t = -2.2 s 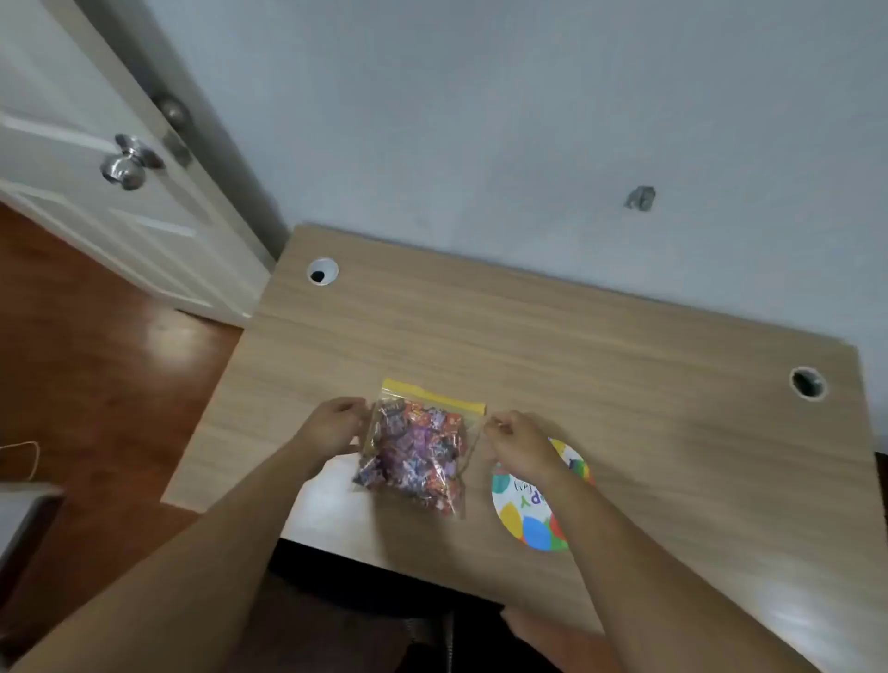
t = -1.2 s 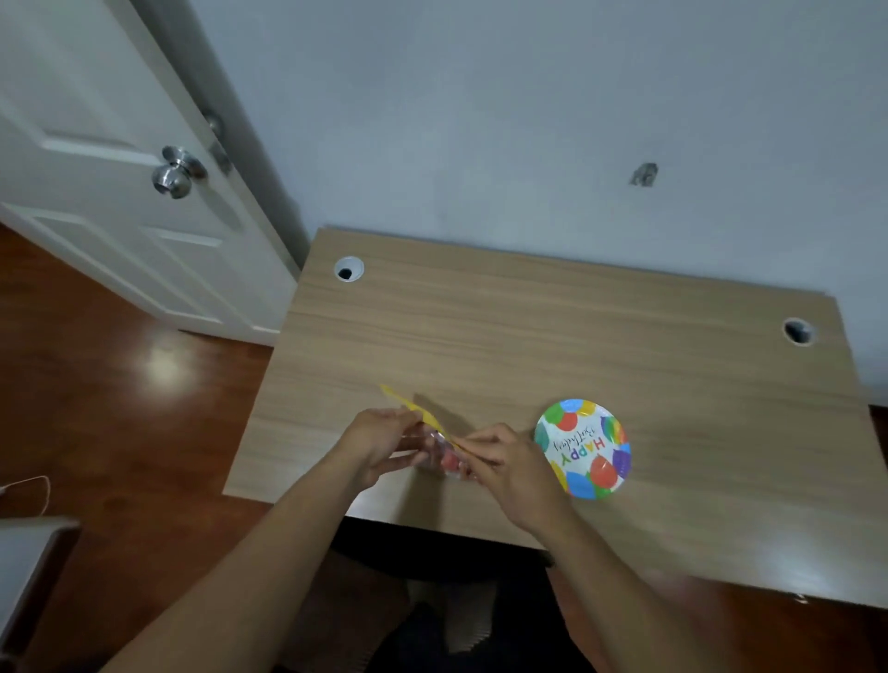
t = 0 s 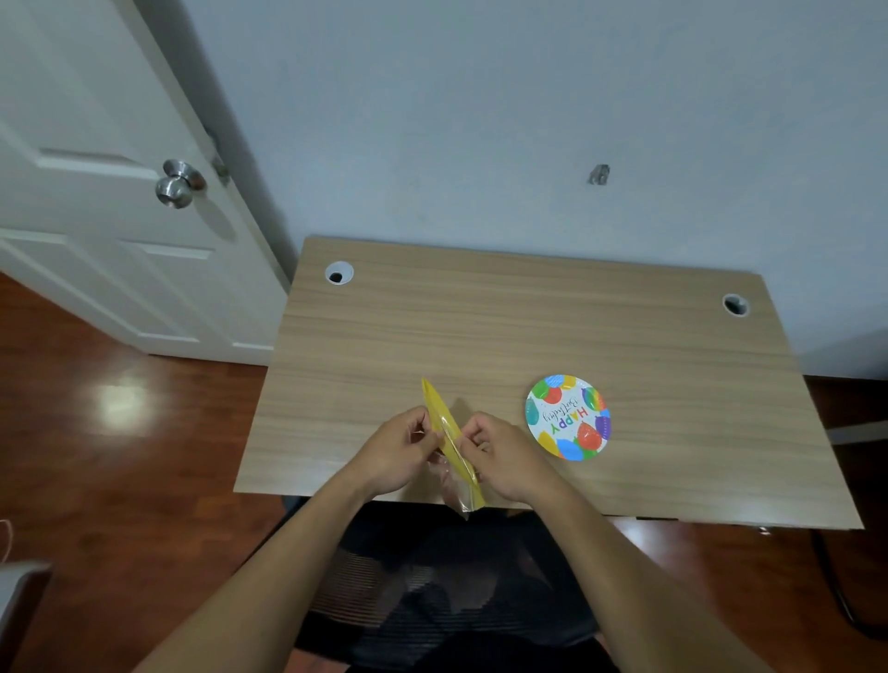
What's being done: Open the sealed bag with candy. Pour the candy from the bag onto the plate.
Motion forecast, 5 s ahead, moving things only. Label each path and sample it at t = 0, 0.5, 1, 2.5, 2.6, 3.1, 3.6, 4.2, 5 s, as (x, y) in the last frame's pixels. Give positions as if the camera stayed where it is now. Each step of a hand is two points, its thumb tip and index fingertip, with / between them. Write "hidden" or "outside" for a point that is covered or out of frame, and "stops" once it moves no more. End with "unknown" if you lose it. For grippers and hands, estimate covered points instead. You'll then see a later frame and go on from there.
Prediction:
clear candy bag with yellow zip seal: (451, 452) (450, 449) (454, 461) (553, 412) (566, 409) (610, 436) (590, 467) stops
left hand: (440, 432)/(431, 444) (440, 432)/(434, 439) (432, 432)/(412, 441) (512, 388)/(517, 399) (519, 382)/(531, 385) (581, 394)/(585, 399) (563, 425)/(555, 439) (571, 436)/(559, 441) (575, 434)/(561, 440)
right hand: (462, 438)/(465, 444) (467, 434)/(474, 444) (499, 435)/(503, 444) (624, 371)/(588, 388) (658, 370)/(600, 385) (655, 406)/(604, 421) (618, 424)/(593, 434) (608, 422)/(588, 434) (606, 428)/(590, 445)

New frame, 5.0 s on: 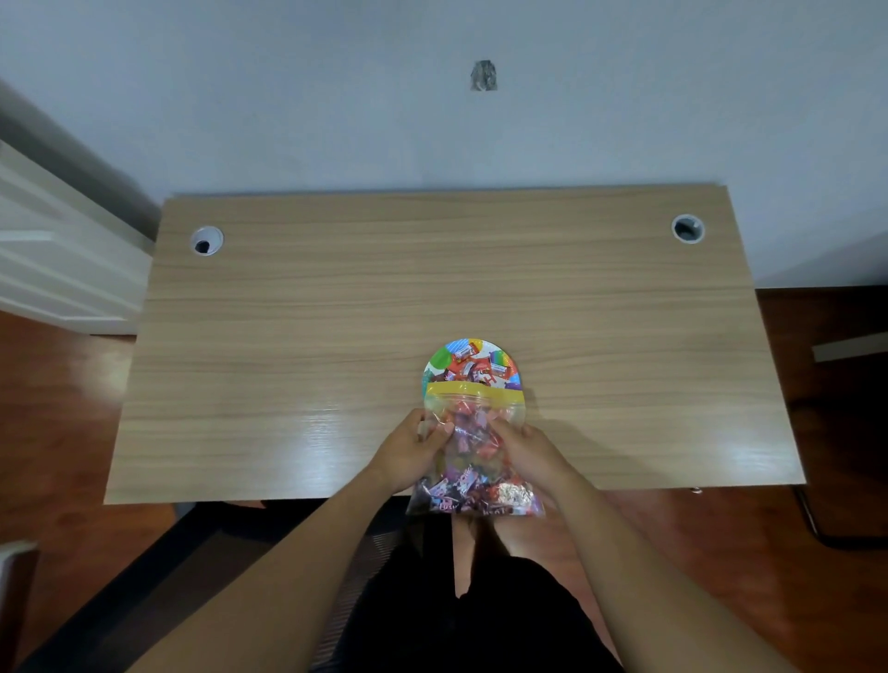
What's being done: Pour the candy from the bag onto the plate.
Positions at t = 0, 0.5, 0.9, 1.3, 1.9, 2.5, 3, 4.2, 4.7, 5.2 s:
left hand: (454, 420)/(446, 425) (454, 422)/(447, 420) (447, 419)/(450, 426) (442, 419)/(450, 440) (430, 412)/(440, 426) (461, 426)/(438, 415) (455, 449)/(445, 422) (452, 435)/(456, 443) (453, 440)/(461, 440) (442, 421)/(453, 432)
right hand: (491, 411)/(483, 426) (500, 410)/(488, 440) (492, 411)/(484, 433) (493, 414)/(489, 436) (486, 420)/(483, 434) (467, 437)/(470, 433) (465, 454)/(468, 438) (478, 444)/(479, 441) (476, 449)/(477, 450) (480, 432)/(477, 434)

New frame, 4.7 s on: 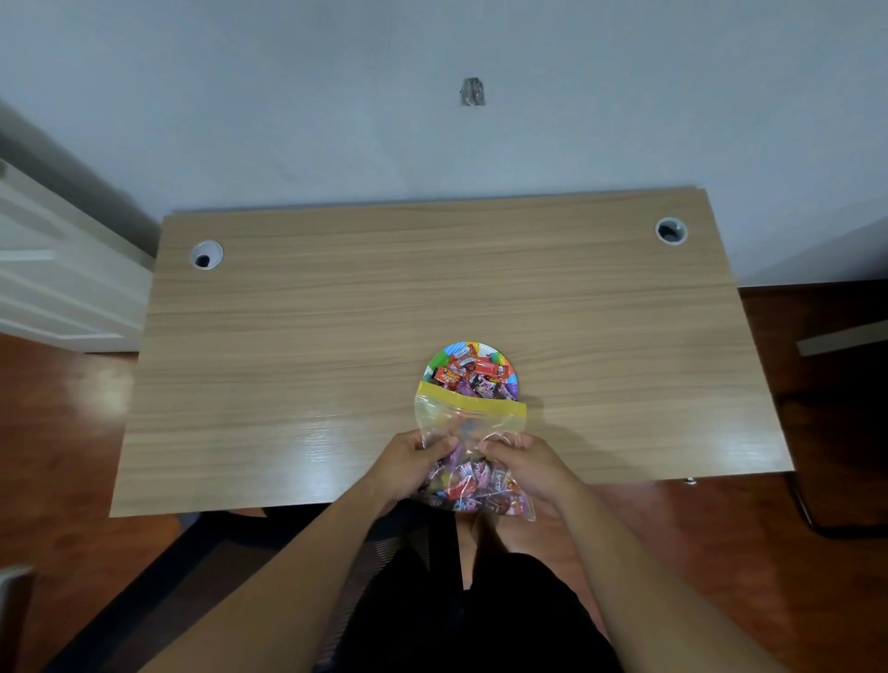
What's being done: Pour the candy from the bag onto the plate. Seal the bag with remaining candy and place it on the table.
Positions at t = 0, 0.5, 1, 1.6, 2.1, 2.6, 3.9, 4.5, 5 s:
clear candy bag with yellow zip seal: (470, 451) (466, 448) (410, 441) (371, 428) (338, 424) (285, 401) (266, 401) (251, 394) (229, 381)
left hand: (455, 439)/(463, 438) (444, 420)/(454, 431) (371, 443)/(374, 443) (299, 435)/(304, 443) (265, 420)/(264, 421) (236, 400)/(228, 413) (191, 394)/(189, 396) (137, 378)/(137, 381) (95, 365)/(97, 366)
right hand: (477, 447)/(478, 448) (480, 430)/(477, 432) (439, 451)/(434, 443) (406, 433)/(414, 447) (370, 422)/(377, 422) (236, 439)/(261, 379) (217, 403)/(246, 396) (251, 404)/(275, 400) (263, 407)/(284, 404)

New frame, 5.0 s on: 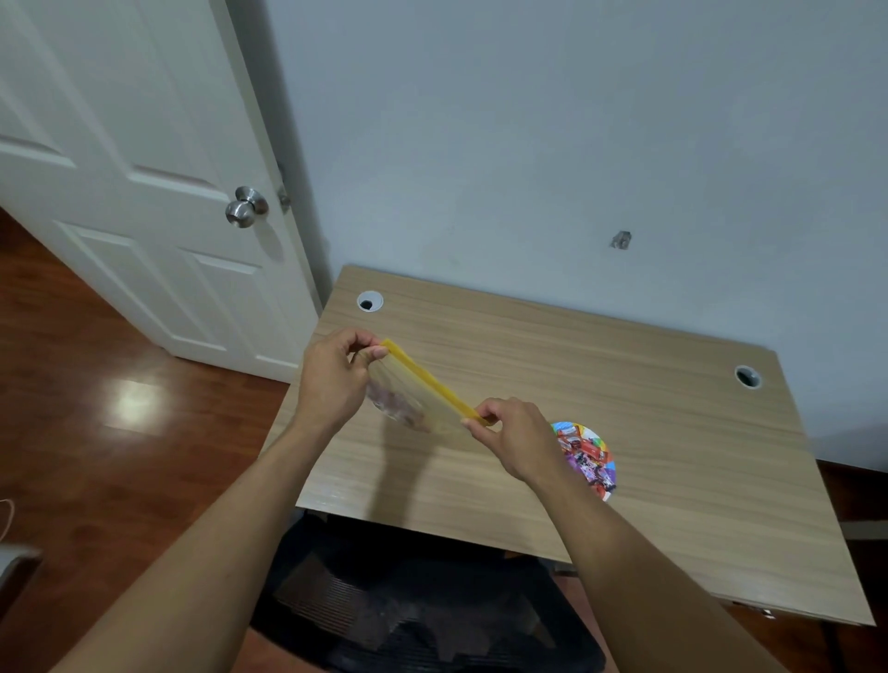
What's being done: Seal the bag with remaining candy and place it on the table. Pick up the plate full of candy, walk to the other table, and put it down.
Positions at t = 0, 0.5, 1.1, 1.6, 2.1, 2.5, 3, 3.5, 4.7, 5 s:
clear candy bag with yellow zip seal: (420, 394) (424, 405) (437, 424) (444, 406) (445, 398) stops
colorful birthday paper plate: (576, 462) (576, 462) (576, 462) (576, 462) (576, 462) (576, 462) (575, 462) (584, 467) (718, 551) (833, 649)
left hand: (379, 350)/(380, 351) (368, 360)/(371, 362) (387, 390)/(385, 399) (406, 350)/(409, 355) (441, 369)/(445, 373) (506, 417)/(514, 415) (537, 449)/(542, 441) (547, 459)/(552, 448) (678, 513)/(686, 505) (784, 599)/(794, 589)
right hand: (465, 417)/(473, 420) (479, 409)/(483, 416) (487, 411)/(498, 421) (503, 383)/(498, 383) (548, 404)/(543, 402) (628, 464)/(629, 465) (610, 478)/(608, 481) (623, 484)/(624, 480) (776, 595)/(774, 595) outside

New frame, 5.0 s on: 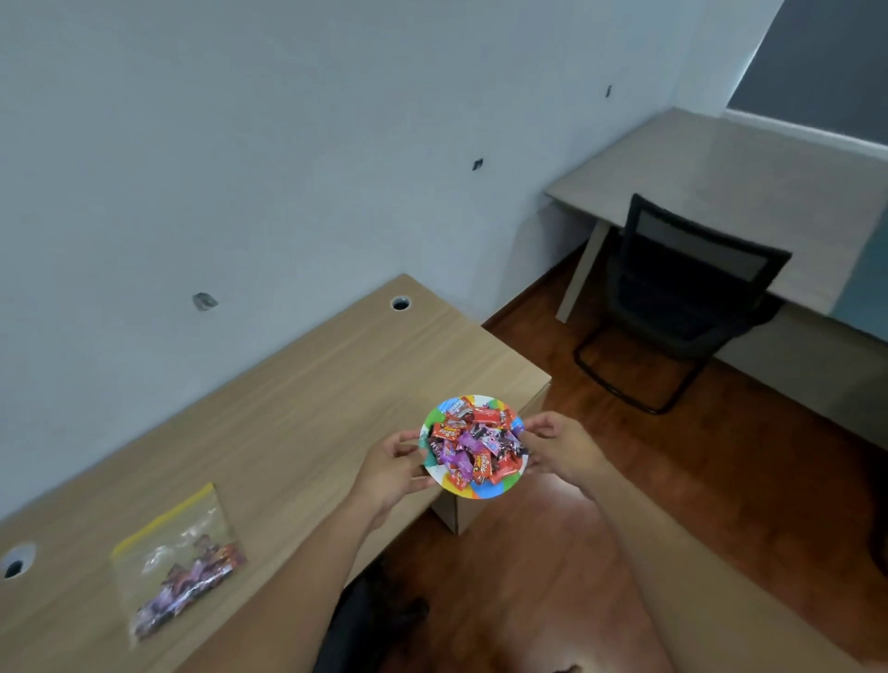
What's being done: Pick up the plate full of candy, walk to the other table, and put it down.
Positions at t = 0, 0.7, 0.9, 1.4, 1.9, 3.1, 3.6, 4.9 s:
colorful birthday paper plate: (473, 447) (717, 436) (768, 432) (859, 375) (883, 323) outside outside outside
left hand: (432, 450)/(430, 439) (672, 420)/(675, 407) (729, 409)/(729, 399) (819, 348)/(820, 341) (846, 297)/(846, 295) outside outside outside
right hand: (516, 432)/(524, 433) (768, 439)/(767, 445) (821, 445)/(820, 454) outside outside outside outside outside

